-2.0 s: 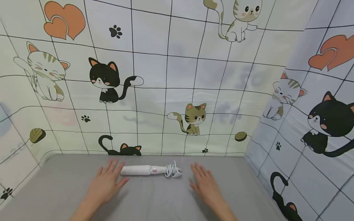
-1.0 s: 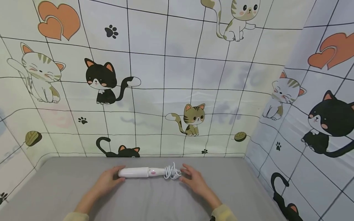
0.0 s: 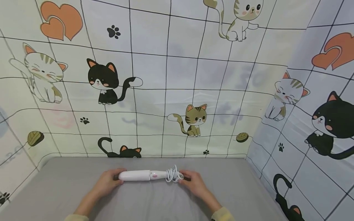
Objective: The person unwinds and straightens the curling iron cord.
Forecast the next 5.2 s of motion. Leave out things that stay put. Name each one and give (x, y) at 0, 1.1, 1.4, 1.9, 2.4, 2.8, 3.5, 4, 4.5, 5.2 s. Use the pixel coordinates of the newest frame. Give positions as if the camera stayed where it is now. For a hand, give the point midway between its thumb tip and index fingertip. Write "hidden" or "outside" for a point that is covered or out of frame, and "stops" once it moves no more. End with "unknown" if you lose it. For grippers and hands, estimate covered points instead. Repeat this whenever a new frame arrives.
left hand: (127, 177) (130, 176) (134, 174) (136, 176) (135, 177) (135, 175) (133, 177) (130, 176) (128, 175) (124, 177)
right hand: (181, 177) (191, 179) (192, 179) (192, 176) (191, 178) (191, 176) (189, 179) (198, 179) (203, 181) (195, 176)

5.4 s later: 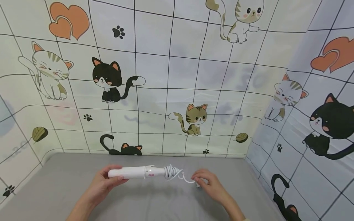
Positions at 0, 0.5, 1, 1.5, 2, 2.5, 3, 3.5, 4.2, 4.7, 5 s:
white curling iron with cord: (145, 172) (145, 170) (144, 172) (145, 172) (145, 173) (144, 175) (144, 176) (143, 175) (139, 171) stops
left hand: (125, 173) (124, 173) (123, 174) (124, 174) (125, 174) (123, 176) (123, 177) (122, 176) (117, 174) stops
right hand: (195, 178) (198, 187) (205, 185) (206, 191) (196, 178) (183, 171) (185, 178) (192, 178) (194, 188) (188, 177) (181, 181)

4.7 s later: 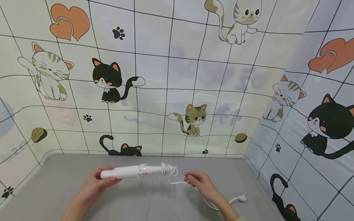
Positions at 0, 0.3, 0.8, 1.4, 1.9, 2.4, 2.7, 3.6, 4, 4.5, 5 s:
white curling iron with cord: (139, 171) (138, 170) (135, 169) (133, 168) (134, 171) (132, 172) (131, 172) (127, 176) (126, 176) (123, 177) (117, 173)
left hand: (117, 174) (116, 173) (112, 174) (110, 173) (111, 173) (109, 173) (108, 173) (104, 176) (103, 176) (98, 178) (90, 178)
right hand: (188, 177) (181, 181) (183, 187) (191, 186) (192, 177) (177, 181) (178, 185) (186, 178) (187, 177) (187, 172) (191, 173)

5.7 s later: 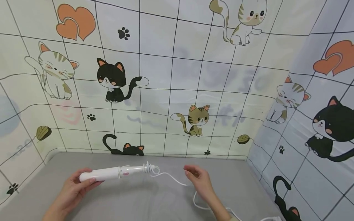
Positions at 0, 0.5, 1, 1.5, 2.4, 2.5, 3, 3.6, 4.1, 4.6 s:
white curling iron with cord: (120, 173) (120, 173) (120, 178) (117, 174) (110, 175) stops
left hand: (95, 176) (94, 176) (95, 179) (91, 178) (84, 180) stops
right hand: (186, 170) (172, 171) (167, 185) (173, 180) (186, 169) (186, 170) (183, 172) (167, 179) (160, 185) (160, 187)

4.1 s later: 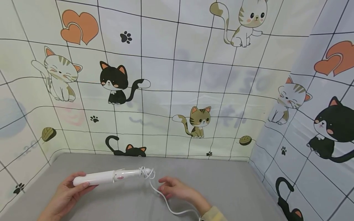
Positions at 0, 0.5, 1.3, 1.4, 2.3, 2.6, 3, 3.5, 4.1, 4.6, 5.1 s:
left hand: (89, 180) (88, 180) (84, 180) (84, 181) (87, 179) (89, 179) (90, 181) (93, 181) (88, 181) (82, 183) (81, 180)
right hand: (162, 186) (161, 188) (179, 174) (183, 171) (184, 174) (179, 174) (170, 170) (164, 170) (167, 181) (175, 178) (181, 176)

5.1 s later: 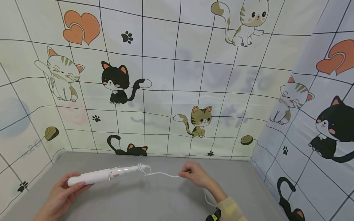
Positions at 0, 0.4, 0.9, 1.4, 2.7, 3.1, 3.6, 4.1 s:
white curling iron with cord: (110, 174) (109, 177) (110, 176) (112, 176) (111, 178) (108, 179) (104, 178) (101, 177)
left hand: (83, 179) (82, 181) (84, 179) (86, 179) (83, 182) (81, 183) (76, 183) (73, 183)
right hand: (182, 175) (188, 172) (185, 175) (172, 171) (159, 179) (166, 171) (179, 167) (185, 168)

